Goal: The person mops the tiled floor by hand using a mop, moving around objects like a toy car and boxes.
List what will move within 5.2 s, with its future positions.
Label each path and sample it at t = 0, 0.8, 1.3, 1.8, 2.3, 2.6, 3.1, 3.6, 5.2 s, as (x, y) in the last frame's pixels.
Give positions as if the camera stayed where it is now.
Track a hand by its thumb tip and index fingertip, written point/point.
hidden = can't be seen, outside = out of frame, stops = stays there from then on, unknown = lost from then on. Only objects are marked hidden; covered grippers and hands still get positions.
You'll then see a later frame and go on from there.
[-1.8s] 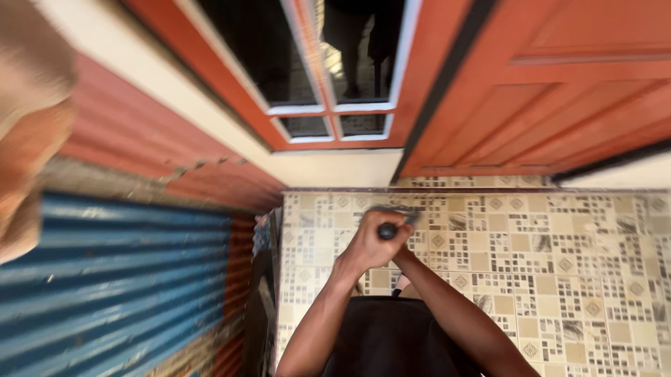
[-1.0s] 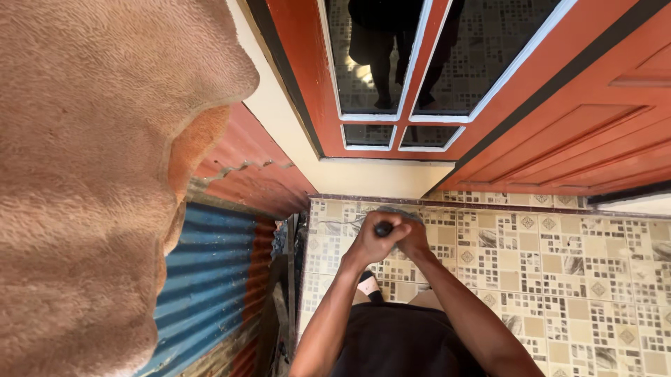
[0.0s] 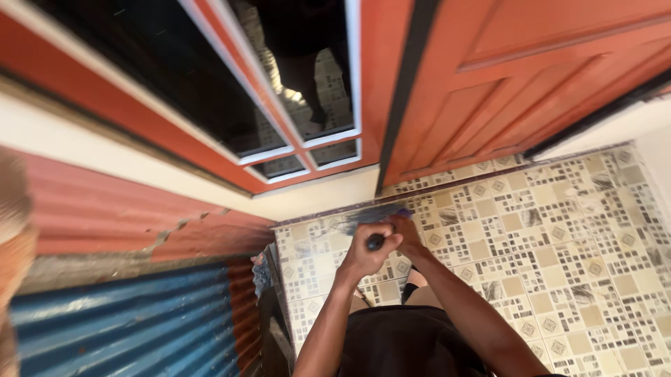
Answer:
blue-grey string mop with black grip: (386, 216) (398, 215) (529, 201) (483, 202) (559, 280) (537, 258) (543, 288) (575, 358) (510, 236)
left hand: (398, 236)/(382, 248) (479, 226)/(464, 233) (522, 228)/(501, 234) (571, 255)/(550, 248) (531, 269)/(515, 262) (526, 267)/(507, 255) (565, 345)/(548, 325) (583, 371)/(558, 352) (559, 302)/(537, 290)
right hand: (381, 230)/(384, 228) (408, 221)/(404, 219) (478, 211)/(480, 213) (473, 223)/(473, 220) (504, 263)/(503, 269) (486, 244)/(483, 246) (496, 286)/(501, 288) (517, 314)/(521, 315) (493, 292)/(495, 299)

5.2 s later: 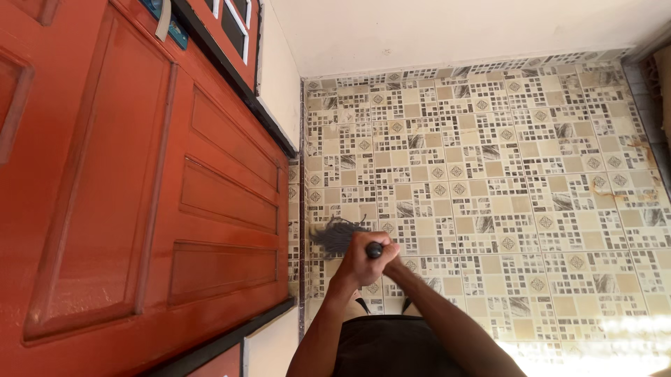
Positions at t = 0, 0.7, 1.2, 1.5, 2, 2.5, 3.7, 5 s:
blue-grey string mop with black grip: (342, 239) (314, 228) (415, 204) (454, 212) (404, 206) (460, 197) (389, 185) (399, 145)
left hand: (395, 247)/(383, 260) (381, 246)/(372, 257) (420, 214)/(403, 223) (429, 206)/(414, 218) (479, 205)/(458, 216) (433, 199)/(416, 208) (351, 177)/(338, 188) (452, 149)/(438, 159)
right hand: (396, 247)/(401, 252) (332, 240)/(336, 236) (402, 224)/(404, 222) (411, 218)/(412, 215) (414, 216)/(415, 212) (418, 212)/(421, 206) (357, 198)/(360, 196) (411, 162)/(402, 163)

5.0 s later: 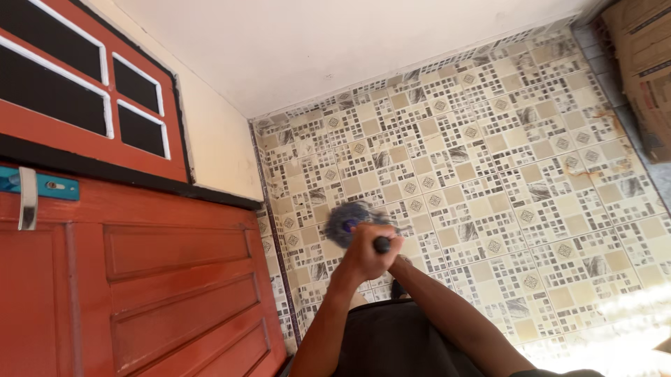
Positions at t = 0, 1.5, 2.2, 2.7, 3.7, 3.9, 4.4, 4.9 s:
blue-grey string mop with black grip: (349, 225) (281, 221) (264, 218) (331, 186) (362, 158) (410, 149) (302, 176) (273, 172)
left hand: (399, 242)/(386, 257) (323, 231)/(311, 244) (290, 230)/(281, 245) (318, 201)/(308, 213) (386, 165)/(374, 178) (364, 169)/(356, 182) (338, 178)/(328, 192) (281, 181)/(273, 193)
right hand: (369, 227)/(361, 228) (307, 226)/(306, 227) (278, 232)/(278, 227) (332, 210)/(334, 202) (365, 181)/(369, 179) (384, 176)/(386, 176) (313, 196)/(320, 197) (290, 193)/(296, 186)

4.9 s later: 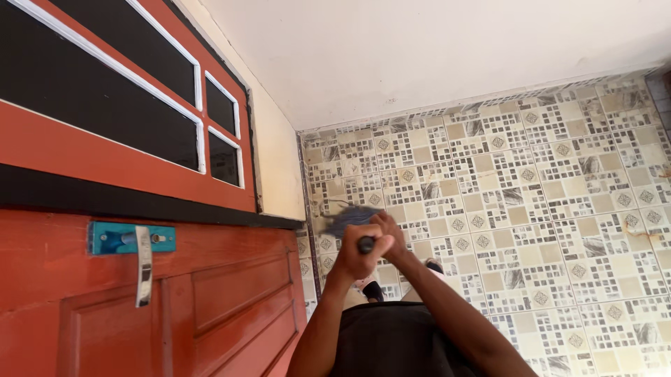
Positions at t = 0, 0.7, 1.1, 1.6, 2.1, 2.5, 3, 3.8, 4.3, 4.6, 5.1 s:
blue-grey string mop with black grip: (356, 217) (342, 212) (364, 197) (470, 170) (426, 165) (490, 153) (349, 178) (373, 155) (327, 147) (399, 128) (442, 113)
left hand: (386, 243)/(374, 254) (401, 221)/(386, 233) (436, 192)/(425, 206) (460, 175)/(451, 188) (513, 176)/(498, 188) (463, 169)/(452, 184) (439, 175)/(426, 183) (357, 152)/(344, 165) (405, 156)/(396, 160) (412, 127)/(401, 139) (460, 111)/(452, 124)
right hand: (361, 233)/(367, 226) (347, 219)/(353, 225) (385, 204)/(391, 209) (424, 188)/(431, 183) (443, 175)/(439, 181) (444, 180)/(450, 175) (366, 193)/(370, 195) (354, 178)/(362, 174) (347, 166)/(350, 164) (392, 161)/(396, 154) (414, 144)/(418, 142)

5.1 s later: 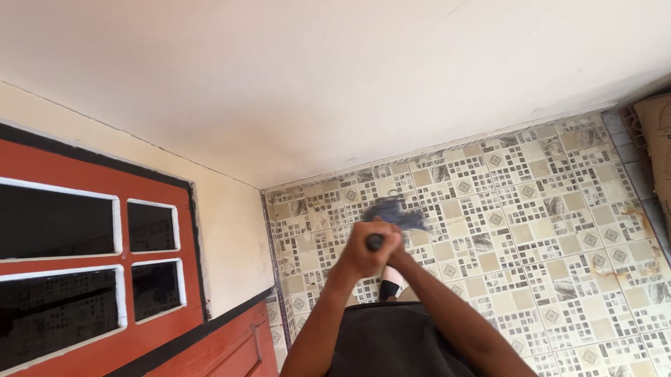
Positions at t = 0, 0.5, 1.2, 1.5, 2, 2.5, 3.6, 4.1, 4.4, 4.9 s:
blue-grey string mop with black grip: (387, 214) (375, 208) (299, 207) (257, 209) (296, 187) (262, 187) (351, 155) (385, 149) (305, 161) (263, 171)
left hand: (394, 240)/(387, 252) (414, 232)/(400, 245) (339, 218)/(329, 232) (318, 211)/(306, 224) (264, 201)/(255, 216) (293, 196)/(282, 208) (397, 168)/(383, 176) (370, 172)/(356, 185) (320, 170)/(309, 181) (295, 177)/(283, 186)
right hand: (367, 230)/(372, 227) (376, 225)/(386, 222) (318, 217)/(317, 220) (285, 215)/(288, 216) (283, 209)/(296, 204) (286, 199)/(287, 199) (356, 179)/(361, 177) (369, 181)/(372, 179) (309, 187)/(312, 187) (288, 182)/(290, 188)

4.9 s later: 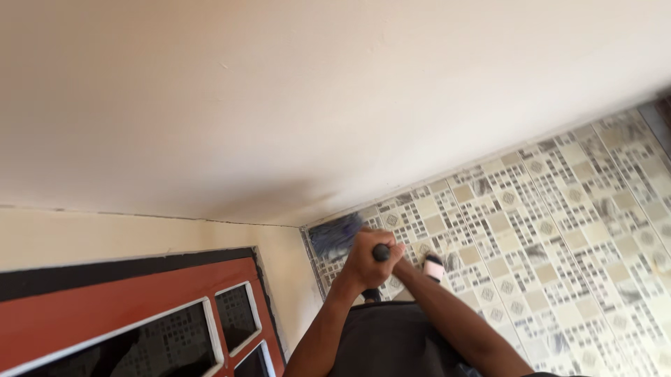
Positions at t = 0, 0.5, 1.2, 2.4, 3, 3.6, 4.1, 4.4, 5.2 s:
blue-grey string mop with black grip: (342, 234) (379, 221) (524, 240) (604, 288) (556, 183) (607, 273) (632, 237) (668, 312) (635, 214)
left hand: (399, 249)/(387, 261) (396, 255)/(383, 268) (543, 276)/(519, 277) (606, 294)/(583, 288) (582, 254)/(574, 251) (606, 243)/(585, 236) outside/(648, 281) outside outside
right hand: (358, 235)/(358, 239) (360, 236)/(364, 237) (480, 253)/(487, 253) (536, 273)/(543, 275) (515, 203)/(519, 208) (534, 244)/(549, 249) (570, 245)/(576, 249) (590, 279)/(596, 286) (582, 227)/(579, 231)

